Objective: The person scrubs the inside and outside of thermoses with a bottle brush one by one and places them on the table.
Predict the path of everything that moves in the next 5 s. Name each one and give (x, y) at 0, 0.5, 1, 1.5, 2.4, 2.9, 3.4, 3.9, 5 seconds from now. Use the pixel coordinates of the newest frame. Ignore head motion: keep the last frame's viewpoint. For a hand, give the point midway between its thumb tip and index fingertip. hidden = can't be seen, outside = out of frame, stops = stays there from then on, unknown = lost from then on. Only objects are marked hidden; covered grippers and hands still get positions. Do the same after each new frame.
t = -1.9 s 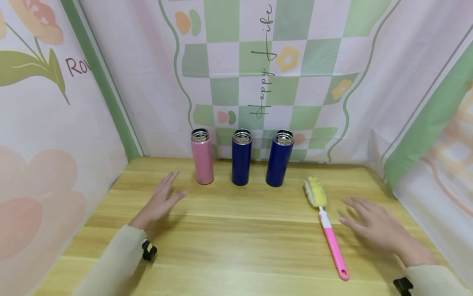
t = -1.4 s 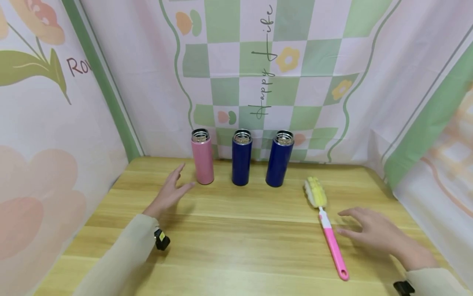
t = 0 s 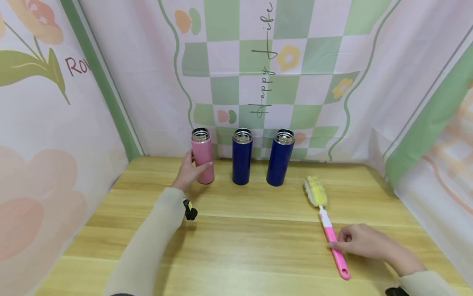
pink thermos: (203, 157) (203, 158) (203, 158) (202, 159) (204, 162) (203, 162) (208, 170) (212, 176) (224, 190)
bottle brush with pink handle and yellow sponge: (328, 227) (330, 226) (334, 213) (340, 205) (347, 189) (354, 186) (358, 188) (353, 187) (336, 184)
left hand: (213, 155) (213, 155) (213, 156) (213, 157) (214, 159) (215, 160) (220, 167) (224, 176) (234, 189)
right hand: (346, 246) (347, 245) (353, 229) (363, 217) (376, 198) (386, 186) (395, 183) (391, 182) (379, 180)

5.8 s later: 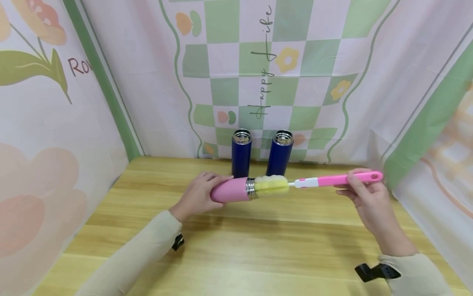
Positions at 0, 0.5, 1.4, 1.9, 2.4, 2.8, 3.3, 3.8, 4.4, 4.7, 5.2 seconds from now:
pink thermos: (228, 192) (229, 195) (234, 192) (235, 192) (241, 194) (233, 192) (230, 192) (228, 193) stops
bottle brush with pink handle and yellow sponge: (318, 182) (310, 184) (299, 182) (291, 182) (271, 190) (280, 183) (285, 183) (295, 182) stops
left hand: (239, 191) (239, 194) (245, 191) (247, 190) (253, 193) (245, 191) (240, 193) (239, 194) (234, 192) stops
right hand: (357, 177) (349, 178) (336, 176) (326, 179) (301, 185) (314, 177) (322, 175) (333, 175) stops

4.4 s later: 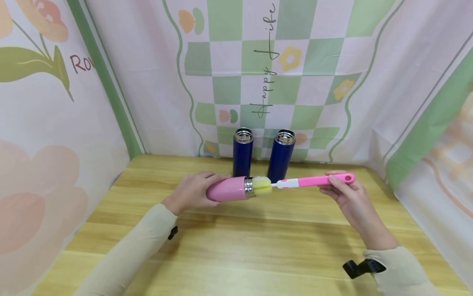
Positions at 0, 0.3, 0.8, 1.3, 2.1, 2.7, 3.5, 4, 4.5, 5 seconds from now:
pink thermos: (224, 191) (225, 190) (226, 190) (232, 193) (240, 191) (235, 191) (228, 193) (228, 194) (224, 195) (222, 191)
bottle brush with pink handle and yellow sponge: (298, 183) (298, 182) (297, 181) (284, 186) (274, 187) (286, 184) (307, 180) (316, 180) (328, 179) (325, 186)
left hand: (235, 191) (236, 191) (237, 190) (243, 192) (251, 191) (246, 191) (241, 193) (240, 195) (235, 195) (234, 191)
right hand: (338, 177) (337, 177) (335, 177) (320, 180) (305, 181) (320, 179) (347, 172) (357, 173) (370, 172) (367, 174)

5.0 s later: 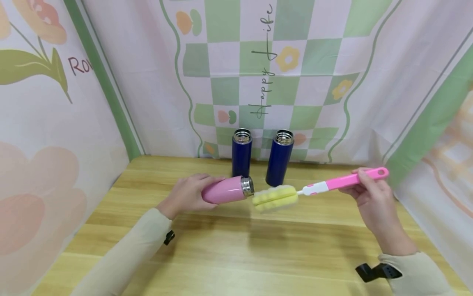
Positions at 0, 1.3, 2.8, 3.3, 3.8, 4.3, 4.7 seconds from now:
bottle brush with pink handle and yellow sponge: (324, 186) (316, 173) (315, 187) (314, 187) (317, 180) stops
right hand: (366, 174) (357, 171) (355, 178) (355, 177) (359, 172) (358, 172) (355, 174)

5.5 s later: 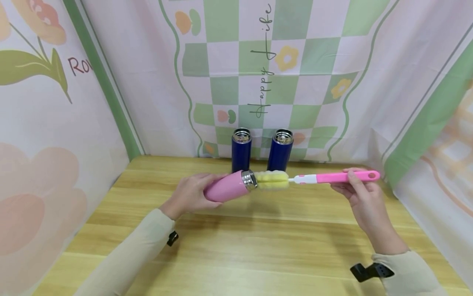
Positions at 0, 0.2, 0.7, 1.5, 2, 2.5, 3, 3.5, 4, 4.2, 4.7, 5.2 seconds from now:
pink thermos: (224, 188) (221, 189) (219, 191) (221, 189) (222, 187) (217, 177) (212, 173) (213, 178) (215, 184) (216, 185) stops
bottle brush with pink handle and yellow sponge: (315, 178) (315, 178) (313, 177) (303, 168) (296, 169) (290, 183) (290, 194) (289, 190) (290, 182) (292, 179) (294, 171) (297, 163)
left hand: (234, 190) (234, 189) (234, 187) (230, 177) (227, 172) (218, 164) (211, 161) (214, 164) (222, 171) stops
right hand: (355, 175) (356, 175) (353, 174) (345, 168) (338, 169) (330, 180) (328, 185) (329, 181) (329, 177) (331, 174) (334, 169) (339, 166)

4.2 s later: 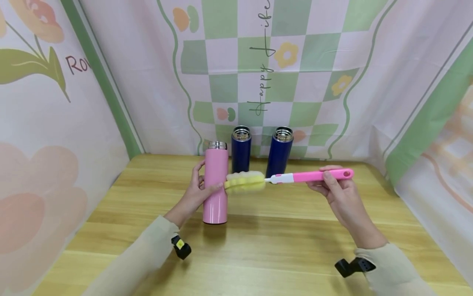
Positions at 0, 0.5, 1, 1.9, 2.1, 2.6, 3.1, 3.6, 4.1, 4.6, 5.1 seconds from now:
pink thermos: (216, 183) (217, 187) (218, 185) (214, 180) (210, 176) (207, 175) (207, 177) (211, 181) (216, 184) stops
bottle brush with pink handle and yellow sponge: (291, 178) (294, 169) (297, 161) (287, 174) (285, 181) (287, 193) (285, 192) (286, 186) (290, 170) (292, 161) (290, 161)
left hand: (223, 171) (225, 173) (225, 172) (216, 166) (211, 165) (207, 165) (212, 167) (218, 169) (221, 172) stops
right hand: (330, 172) (334, 167) (339, 164) (325, 172) (324, 177) (325, 182) (323, 182) (325, 179) (330, 167) (333, 162) (331, 163)

